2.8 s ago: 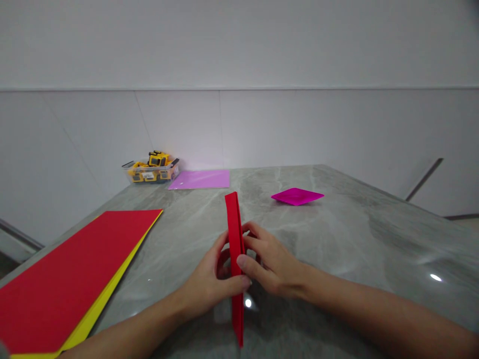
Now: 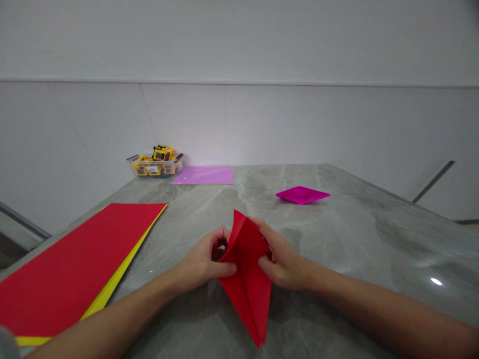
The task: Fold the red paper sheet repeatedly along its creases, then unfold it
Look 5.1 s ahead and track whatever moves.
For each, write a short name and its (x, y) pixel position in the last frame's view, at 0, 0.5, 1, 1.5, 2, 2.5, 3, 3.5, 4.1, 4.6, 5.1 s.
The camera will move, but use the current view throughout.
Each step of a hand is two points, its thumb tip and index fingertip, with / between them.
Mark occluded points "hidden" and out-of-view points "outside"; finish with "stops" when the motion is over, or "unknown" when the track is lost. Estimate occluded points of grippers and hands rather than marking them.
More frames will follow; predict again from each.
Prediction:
folded red paper: (246, 274) (247, 279) (247, 283) (241, 274) (245, 252) (250, 270) (253, 277) (258, 283) (262, 286) (250, 267) (248, 274)
left hand: (238, 273)/(235, 251) (237, 261)/(240, 251) (235, 240)/(229, 259) (237, 241)/(236, 244) (223, 230)/(221, 209) (237, 261)/(246, 234) (238, 255)/(244, 246) (241, 258)/(249, 264) (249, 272)/(258, 239) (241, 255)/(249, 224) (241, 260)/(253, 229)
right hand: (263, 262)/(240, 224) (262, 261)/(240, 227) (264, 260)/(240, 257) (259, 243)/(247, 217) (259, 244)/(255, 246) (249, 253)/(254, 265) (245, 252)/(258, 268) (250, 248)/(269, 261) (253, 247)/(266, 259) (251, 240)/(245, 229) (250, 249)/(236, 225)

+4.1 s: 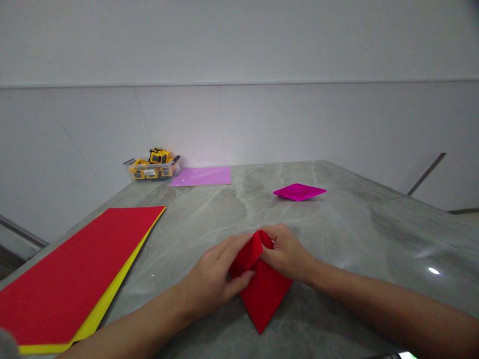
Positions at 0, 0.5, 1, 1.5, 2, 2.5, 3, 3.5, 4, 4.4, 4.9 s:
folded red paper: (262, 283) (250, 266) (247, 272) (247, 273) (247, 274) (246, 282) (246, 271) (243, 286) (239, 277) (236, 282) (237, 288)
left hand: (248, 271)/(256, 237) (241, 254)/(247, 223) (240, 259)/(250, 228) (236, 248)/(244, 227) (237, 248)/(243, 230) (238, 247)/(246, 236) (239, 239)/(240, 230) (244, 259)/(251, 260) (230, 234)/(243, 240) (231, 238)/(227, 270) (233, 242)/(231, 274)
right hand: (252, 245)/(265, 257) (250, 239)/(243, 228) (249, 248)/(234, 224) (249, 245)/(231, 228) (247, 245)/(234, 229) (244, 244)/(229, 239) (250, 236)/(240, 232) (246, 245)/(243, 225) (243, 247)/(239, 246) (248, 253)/(230, 236) (250, 259)/(230, 240)

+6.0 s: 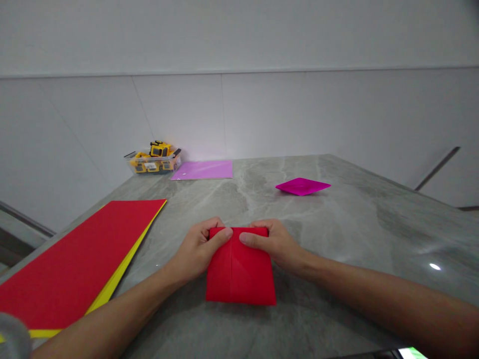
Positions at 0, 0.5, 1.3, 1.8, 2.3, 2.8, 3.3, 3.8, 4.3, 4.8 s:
folded red paper: (240, 266) (236, 241) (243, 238) (240, 244) (248, 277) (247, 276) (251, 282) (233, 222) (238, 226) (230, 218)
left hand: (233, 231)/(221, 244) (222, 219)/(215, 238) (233, 242)/(230, 254) (235, 248)/(232, 262) (240, 274)/(236, 292) (242, 271)/(227, 290) (244, 274)/(217, 291) (231, 229)/(223, 253) (233, 232)/(227, 254) (226, 224)/(223, 242)
right hand: (240, 239)/(249, 249) (247, 229)/(248, 247) (244, 251)/(259, 285) (249, 239)/(254, 244) (258, 272)/(241, 266) (246, 264)/(243, 268) (241, 246)/(250, 259) (254, 216)/(249, 234) (250, 248)/(256, 270) (243, 234)/(266, 255)

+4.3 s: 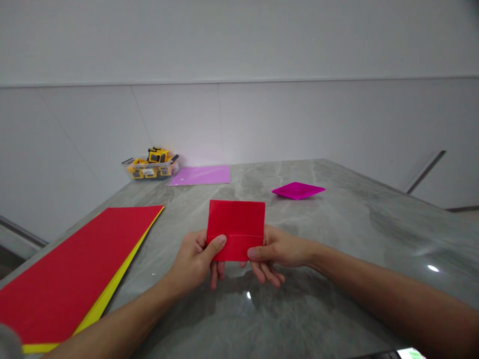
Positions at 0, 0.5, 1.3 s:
folded red paper: (236, 230) (228, 222) (228, 248)
left hand: (230, 237)/(225, 259) (223, 229)/(221, 247) (219, 214)/(219, 237)
right hand: (247, 253)/(254, 275) (240, 239)/(263, 259) (226, 289)/(245, 286)

